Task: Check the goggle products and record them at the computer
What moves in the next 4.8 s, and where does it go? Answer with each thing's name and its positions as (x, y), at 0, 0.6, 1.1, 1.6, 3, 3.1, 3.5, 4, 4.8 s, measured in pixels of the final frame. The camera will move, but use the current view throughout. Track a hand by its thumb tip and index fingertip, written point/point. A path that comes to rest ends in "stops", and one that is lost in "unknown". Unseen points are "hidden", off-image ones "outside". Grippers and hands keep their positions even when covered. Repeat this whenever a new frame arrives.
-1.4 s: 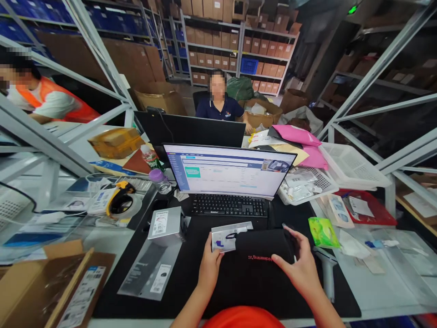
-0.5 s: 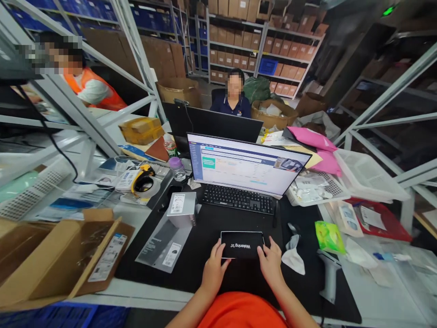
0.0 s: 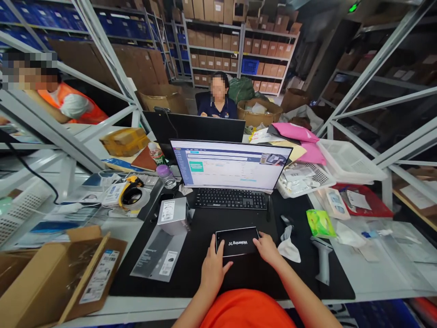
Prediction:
black zippered goggle case: (237, 243) (249, 250) (290, 246) hidden (244, 256) (241, 258) (232, 263) (232, 263) (226, 264)
silver inner box tray: (237, 246) (249, 227) (249, 227) (256, 230) (222, 250) (223, 250) (231, 256) (233, 263) (225, 267)
left hand: (225, 260)/(223, 242) (228, 265)/(229, 244) (256, 261)/(249, 227) (241, 242)/(244, 246) (228, 271)/(222, 250) (226, 271)/(219, 254) (216, 270)/(212, 257) (215, 264)/(210, 258) (190, 217)/(172, 206)
right hand: (254, 241)/(255, 247) (268, 240)/(263, 238) (309, 235)/(307, 233) unknown

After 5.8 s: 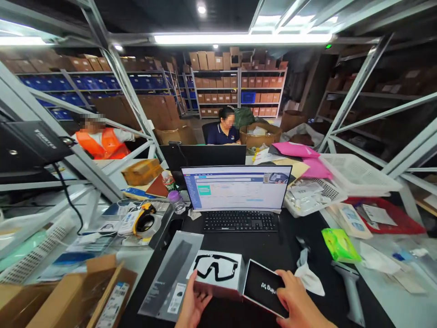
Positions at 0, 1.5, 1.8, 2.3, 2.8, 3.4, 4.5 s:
box cover with goggle picture: (218, 273) (235, 282) (233, 288) (225, 287) (228, 291) (231, 296) (228, 295)
right hand: (284, 325)/(285, 317) (259, 285)/(255, 267) (283, 266)/(282, 253) (298, 242)/(302, 233) (300, 248)/(302, 240) (300, 251)/(300, 242) (301, 250)/(303, 238)

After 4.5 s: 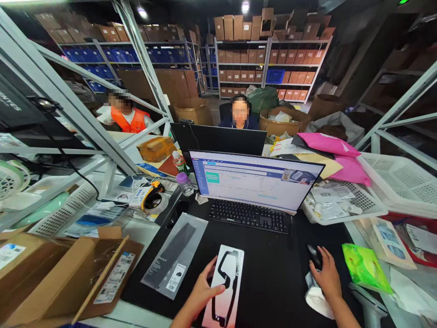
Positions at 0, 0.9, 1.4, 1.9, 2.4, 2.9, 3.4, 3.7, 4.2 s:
left hand: (223, 287)/(219, 258) (231, 272)/(238, 262) (221, 220)/(214, 207) (221, 223)/(220, 216) (220, 221)/(221, 216) stops
right hand: (312, 260)/(318, 247) (264, 247)/(261, 236) (231, 226)/(234, 214) (234, 224)/(232, 218) (229, 222)/(226, 217) (232, 222)/(230, 218) (234, 217)/(235, 210) (235, 220)/(235, 212) (237, 221)/(236, 215)

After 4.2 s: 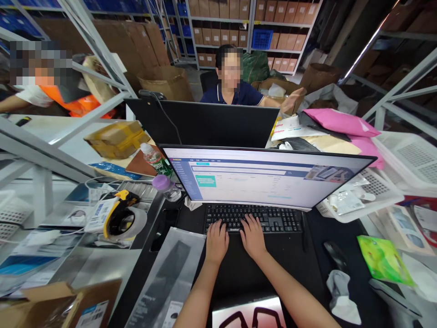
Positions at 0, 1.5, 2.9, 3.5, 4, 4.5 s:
right hand: (243, 229)/(240, 220) (240, 228)/(239, 218) (276, 237)/(272, 230) stops

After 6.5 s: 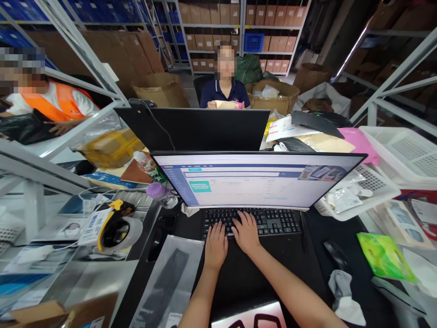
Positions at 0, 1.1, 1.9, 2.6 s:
right hand: (236, 226)/(233, 220) (241, 232)/(239, 222) (235, 232)/(232, 224) (242, 230)/(238, 229)

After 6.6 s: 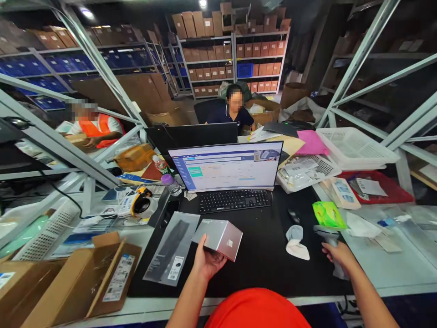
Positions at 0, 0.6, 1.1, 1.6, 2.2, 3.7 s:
box cover with goggle picture: (218, 238) (228, 237) (232, 249) (235, 250) stops
gray handheld barcode scanner: (333, 249) (294, 263) (290, 255) (273, 260) (252, 266) (276, 247)
frosted plastic bag with label: (172, 248) (172, 248) (172, 248) (172, 248) (175, 250) (220, 236)
left hand: (207, 233)/(215, 241) (223, 249)/(218, 229) (221, 260)/(233, 240) (226, 265)/(235, 231) (170, 244)/(167, 244) (206, 232)/(208, 232)
right hand: (320, 236)/(322, 245) (288, 277)/(286, 265) (286, 272)/(286, 272) unknown

